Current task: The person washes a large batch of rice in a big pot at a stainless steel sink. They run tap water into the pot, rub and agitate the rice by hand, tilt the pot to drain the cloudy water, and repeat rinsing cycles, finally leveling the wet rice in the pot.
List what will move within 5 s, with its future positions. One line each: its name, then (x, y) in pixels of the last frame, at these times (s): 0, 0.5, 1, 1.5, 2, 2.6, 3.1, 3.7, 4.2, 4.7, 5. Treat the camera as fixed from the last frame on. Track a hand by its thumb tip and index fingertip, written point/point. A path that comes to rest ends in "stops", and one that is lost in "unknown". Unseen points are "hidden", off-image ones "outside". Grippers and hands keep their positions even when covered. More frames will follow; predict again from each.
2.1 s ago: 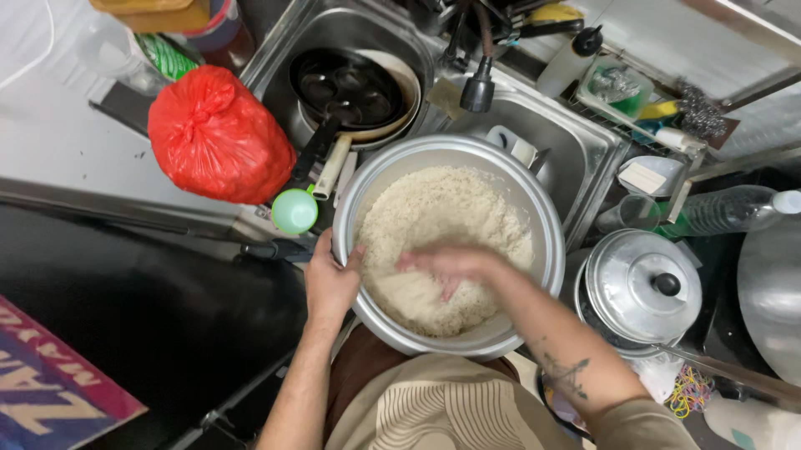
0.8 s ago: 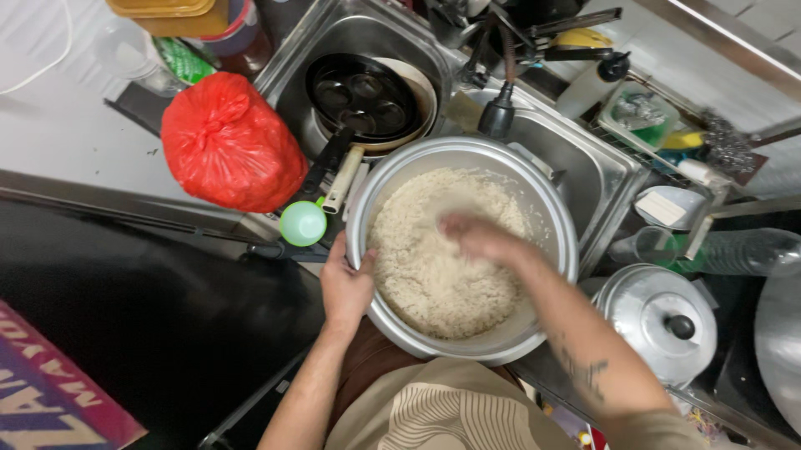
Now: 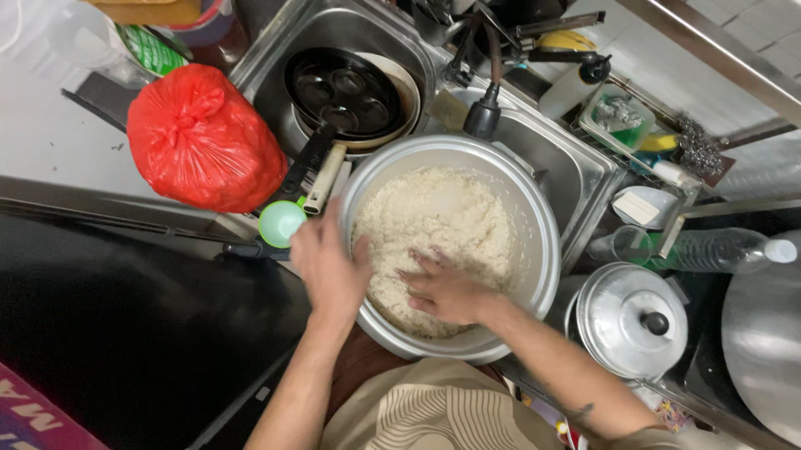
large silver pot: (448, 247) (435, 247) (430, 247) (429, 248) (430, 249) (420, 247) (406, 246) (413, 247) (443, 250) stops
white rice: (434, 247) (428, 248) (425, 248) (424, 248) (436, 248) (426, 246) (414, 233) (420, 243) (428, 246) (434, 250) (436, 248)
left hand: (363, 243)/(335, 204) (425, 207)/(429, 204) (423, 203)/(425, 201) (428, 196)/(430, 197) (454, 201)/(451, 200) (460, 217)/(457, 213) (619, 250)/(615, 246) (507, 211)/(526, 209) (377, 263)/(375, 257) (389, 255)/(381, 255) (389, 256)/(380, 259)
right hand: (401, 306)/(388, 273) (396, 299)/(392, 272) (394, 302)/(390, 274) (394, 301)/(387, 276) (397, 300)/(388, 273) (391, 300)/(384, 273) (384, 295)/(375, 269) (392, 300)/(380, 273) (447, 212)/(450, 198) (448, 196)/(447, 199) (435, 258)/(464, 252)

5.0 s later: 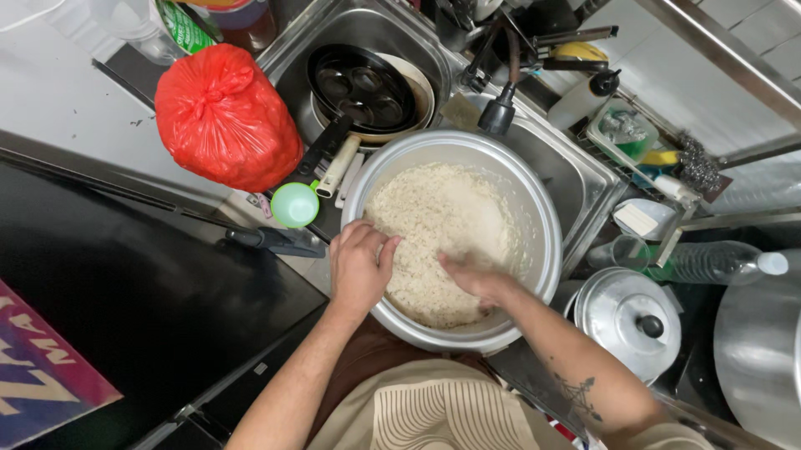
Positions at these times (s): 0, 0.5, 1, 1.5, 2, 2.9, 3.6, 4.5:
left hand: (397, 242)/(388, 245) (393, 241)/(385, 244) (390, 242)/(384, 247) (389, 243)/(382, 245) (390, 241)/(382, 246) (389, 243)/(384, 247) (437, 111)/(439, 101) (443, 99)/(450, 81)
right hand: (440, 252)/(467, 251) (429, 307)/(392, 264) (435, 217)/(437, 175) (438, 194)/(436, 202) (415, 240)/(427, 227) (429, 214)/(411, 194) (466, 223)/(463, 216) (435, 205)/(446, 203)

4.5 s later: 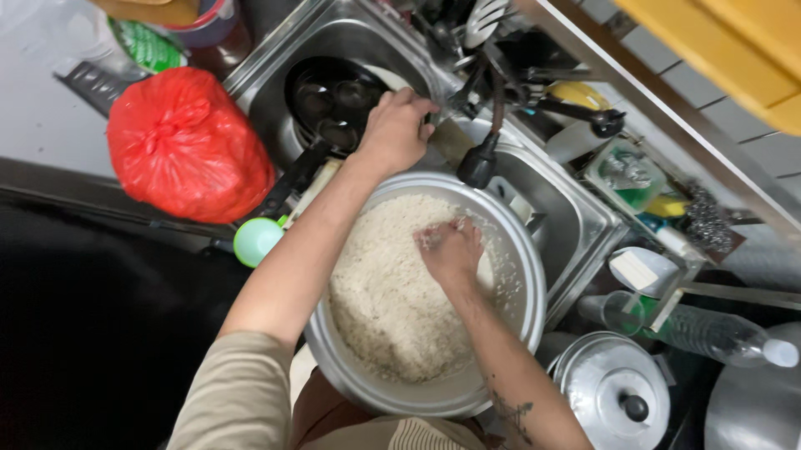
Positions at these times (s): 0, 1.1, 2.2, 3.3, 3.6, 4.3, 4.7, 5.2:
black tap handle: (463, 100) (463, 100) (463, 100) (463, 100) (457, 104) (445, 112) (439, 116) (452, 110)
left hand: (427, 131)/(436, 112) (429, 254)/(434, 247) (400, 234)/(397, 230) (439, 252)/(441, 252) (580, 292)/(578, 287) (620, 243)/(631, 240) (437, 123)/(443, 104) (451, 144)/(467, 129)
right hand: (418, 239)/(430, 236) (449, 266)/(437, 247) (455, 268)/(448, 242) (442, 257)/(434, 242) (438, 254)/(433, 234) (419, 271)/(418, 250) (426, 271)/(435, 245) (436, 275)/(447, 248)

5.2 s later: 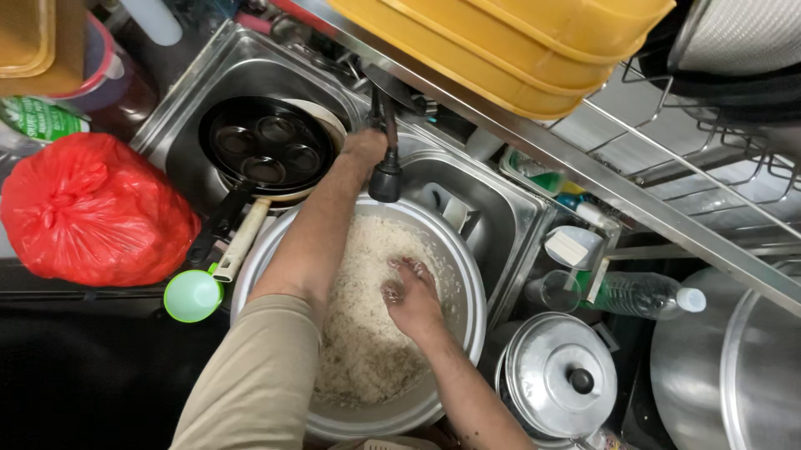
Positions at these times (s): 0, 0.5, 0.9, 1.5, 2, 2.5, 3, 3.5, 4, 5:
large silver pot: (359, 316) (353, 321) (343, 334) (340, 334) (347, 327) (349, 329) (347, 333) (342, 334) (346, 339) (352, 336)
white rice: (365, 310) (362, 303) (366, 305) (363, 304) (350, 313) (361, 303) (352, 315) (355, 312) (345, 316) (345, 316)
left hand: (381, 160)/(393, 144) (300, 262)/(272, 221) (274, 312)/(245, 273) (272, 313)/(247, 274) stops
right hand: (386, 290)/(392, 261) (381, 224)/(387, 211) (337, 288)/(345, 254) (372, 253)/(381, 246) (388, 248)/(377, 267) (387, 262)/(395, 257) (316, 292)/(313, 278) (313, 283)/(311, 278) (368, 219)/(369, 220) (362, 219)/(363, 216)

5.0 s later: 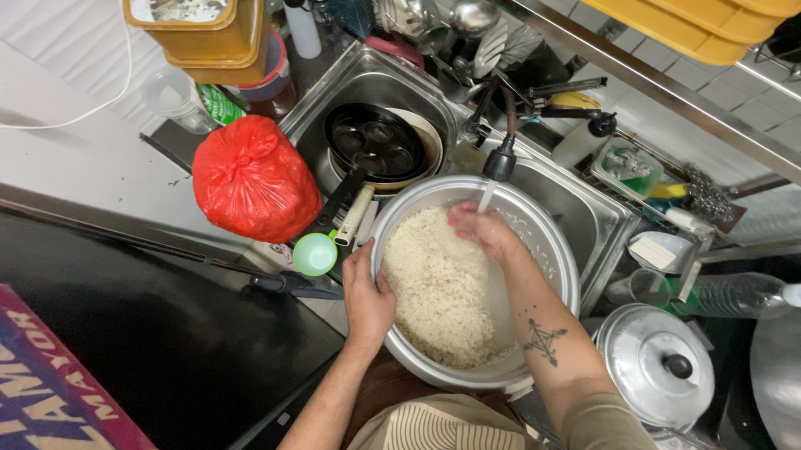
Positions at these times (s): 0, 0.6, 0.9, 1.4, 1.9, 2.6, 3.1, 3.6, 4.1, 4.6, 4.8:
right hand: (452, 210)/(451, 210) (485, 225)/(481, 224) (498, 237)/(486, 237) (468, 284)/(470, 280) (542, 254)/(535, 249) (660, 279)/(678, 276) (501, 266)/(503, 255) (460, 248)/(458, 253) (455, 292)/(468, 301) (476, 225)/(472, 214) (460, 229)/(460, 228)

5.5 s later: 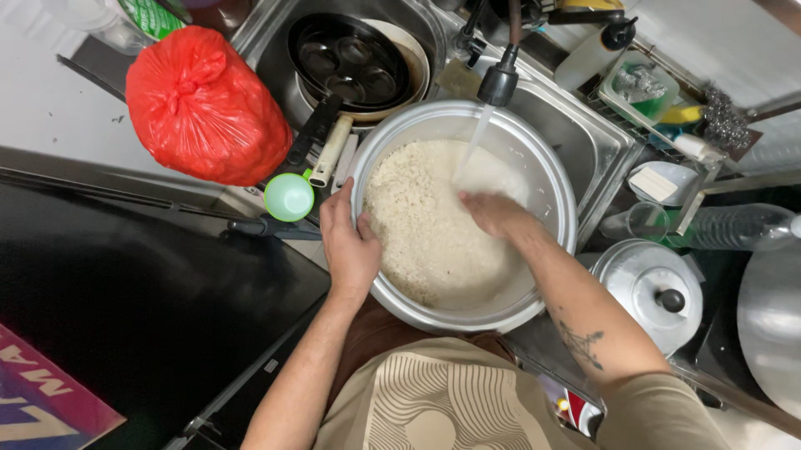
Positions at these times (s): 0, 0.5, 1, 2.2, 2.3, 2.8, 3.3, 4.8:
white rice: (433, 225) (421, 228) (419, 227) (417, 227) stops
right hand: (458, 193)/(466, 198) (436, 222)/(434, 250) (444, 205)/(447, 212) (433, 231)/(432, 229) (419, 242)/(421, 238) (407, 244)/(408, 240) (419, 227)/(411, 231) (486, 203)/(484, 200)

